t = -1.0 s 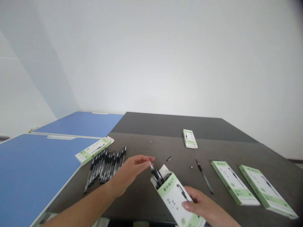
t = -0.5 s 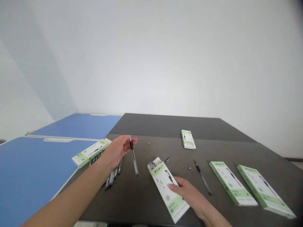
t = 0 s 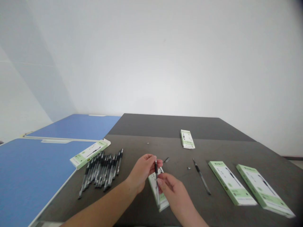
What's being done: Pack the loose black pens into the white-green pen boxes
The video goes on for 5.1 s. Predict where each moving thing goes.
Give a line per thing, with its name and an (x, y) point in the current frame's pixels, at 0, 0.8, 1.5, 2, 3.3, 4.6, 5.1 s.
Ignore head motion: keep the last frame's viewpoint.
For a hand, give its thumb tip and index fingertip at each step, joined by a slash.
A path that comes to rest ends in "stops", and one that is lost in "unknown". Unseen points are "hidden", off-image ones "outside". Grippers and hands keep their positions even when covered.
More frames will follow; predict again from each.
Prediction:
white-green pen box: (160, 191) (160, 191) (160, 191) (160, 191) (160, 191) (159, 164) (160, 169)
black gel pen: (157, 180) (184, 191) (180, 191) (178, 189) (181, 176) hidden (182, 164)
clear pen cap with black clip: (166, 160) (170, 164) (174, 169) (174, 176) (177, 167) hidden (198, 163)
left hand: (156, 157)/(157, 160) (173, 154)/(172, 151) (175, 168)/(173, 166) (177, 178)/(177, 175) (145, 167)/(137, 162) (152, 174)/(151, 163) (152, 178)/(155, 167)
right hand: (158, 180)/(155, 180) (182, 182)/(183, 191) (182, 197)/(179, 205) (177, 193)/(174, 198) (181, 177)/(179, 185) unknown

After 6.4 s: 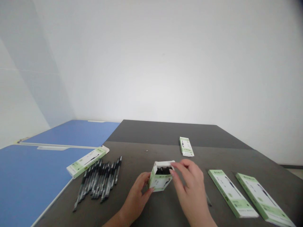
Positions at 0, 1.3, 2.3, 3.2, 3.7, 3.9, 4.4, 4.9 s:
white-green pen box: (160, 177) (166, 190) (168, 195) (167, 206) (163, 224) (163, 226) (163, 222) (163, 215)
left hand: (151, 190)/(154, 176) (163, 176)/(169, 174) (163, 190)/(174, 183) (173, 196)/(175, 188) (165, 212)/(167, 206) (168, 217)/(165, 212) (169, 203)/(166, 201) (169, 195)/(167, 193)
right hand: (172, 172)/(171, 166) (174, 178)/(169, 171) (177, 181)/(169, 178) (160, 222)/(175, 175) outside/(159, 188) outside/(157, 189) outside/(166, 188) outside/(168, 186)

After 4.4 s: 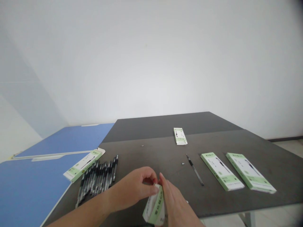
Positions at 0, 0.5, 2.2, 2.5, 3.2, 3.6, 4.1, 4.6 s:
white-green pen box: (155, 207) (156, 201) (169, 191) (164, 192) (164, 191) (164, 189) (162, 187) (159, 201)
left hand: (159, 190)/(157, 188) (160, 183)/(158, 181) (162, 223)/(158, 184) (160, 210)/(159, 184) (159, 190)/(163, 186) (156, 201)/(161, 184) (155, 200)/(162, 184) (155, 194)/(155, 183)
right hand: (165, 218)/(159, 177) (163, 214)/(162, 176) (164, 204)/(177, 168) (155, 207)/(173, 172) (157, 198)/(166, 176) (157, 195)/(166, 175) (156, 195)/(167, 172) (165, 224)/(154, 171)

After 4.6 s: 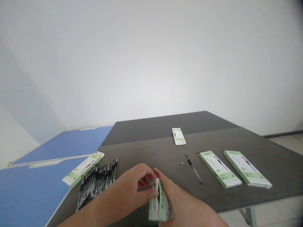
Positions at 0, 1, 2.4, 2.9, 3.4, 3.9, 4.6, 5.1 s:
white-green pen box: (159, 202) (156, 213) (154, 206) (160, 199) (164, 194) (164, 170) (163, 164) (153, 164)
white-green pen box: (220, 169) (220, 169) (220, 169) (220, 169) (220, 169) (220, 169) (194, 160) (159, 152)
left hand: (155, 195)/(155, 184) (156, 210)/(159, 194) (154, 197)/(160, 191) (160, 208)/(166, 192) (161, 206)/(169, 186) (155, 155)/(157, 153) (163, 169)/(161, 157) (161, 169)/(155, 156)
right hand: (165, 224)/(153, 172) (169, 220)/(160, 180) (160, 209)/(170, 179) (167, 200)/(174, 181) (166, 203)/(172, 175) (176, 178)/(181, 161) (197, 165)/(201, 157) (160, 159)/(167, 150)

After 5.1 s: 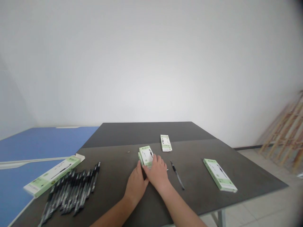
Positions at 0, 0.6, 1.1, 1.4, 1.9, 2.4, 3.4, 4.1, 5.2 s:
white-green pen box: (147, 156) (139, 163) stops
white-green pen box: (220, 175) (219, 174) (177, 158) (147, 156) stops
white-green pen box: (166, 143) (166, 143) (166, 143) (166, 143) (165, 143) (165, 132) (137, 191) (136, 187) (136, 187)
bunch of black gel pens: (85, 189) (85, 189) (85, 189) (85, 189) (85, 189) (85, 189) (85, 189) (83, 187) (112, 199)
left hand: (146, 175)/(141, 162) (141, 201)/(144, 180) (136, 191)/(137, 174) (139, 181)/(139, 168) (74, 211)/(76, 197) (78, 211)/(80, 197) (128, 196)/(142, 178) (67, 215)/(77, 197) (109, 195)/(115, 193)
right hand: (146, 165)/(154, 156) (211, 171)/(217, 170) (175, 158)/(181, 153) (145, 155)/(150, 151) (163, 149)/(166, 147) (167, 140)/(171, 136) (147, 184)/(147, 184) (86, 186)/(93, 176) (106, 207)/(104, 217)

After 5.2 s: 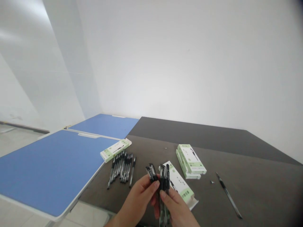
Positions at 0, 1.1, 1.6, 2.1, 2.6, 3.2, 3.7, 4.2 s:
white-green pen box: (179, 184) (175, 183) (178, 185) (190, 210) (199, 217) (195, 201) (183, 210) (186, 211)
bunch of black gel pens: (161, 186) (147, 174) (144, 172) (165, 191) (180, 203) (177, 197) (177, 164) (182, 170)
left hand: (161, 182)/(163, 182) (145, 163)/(147, 164) (145, 160)/(147, 162) (174, 190)/(172, 205) (192, 206)/(188, 225) (185, 194)/(184, 207) (181, 156)/(181, 157) (191, 169)/(192, 175)
right hand: (158, 191)/(154, 199) (177, 188)/(179, 179) (198, 204)/(186, 172) (221, 218)/(186, 180) (222, 216)/(189, 175) (200, 190)/(205, 174) (186, 220)/(182, 186) (188, 217)/(183, 187)

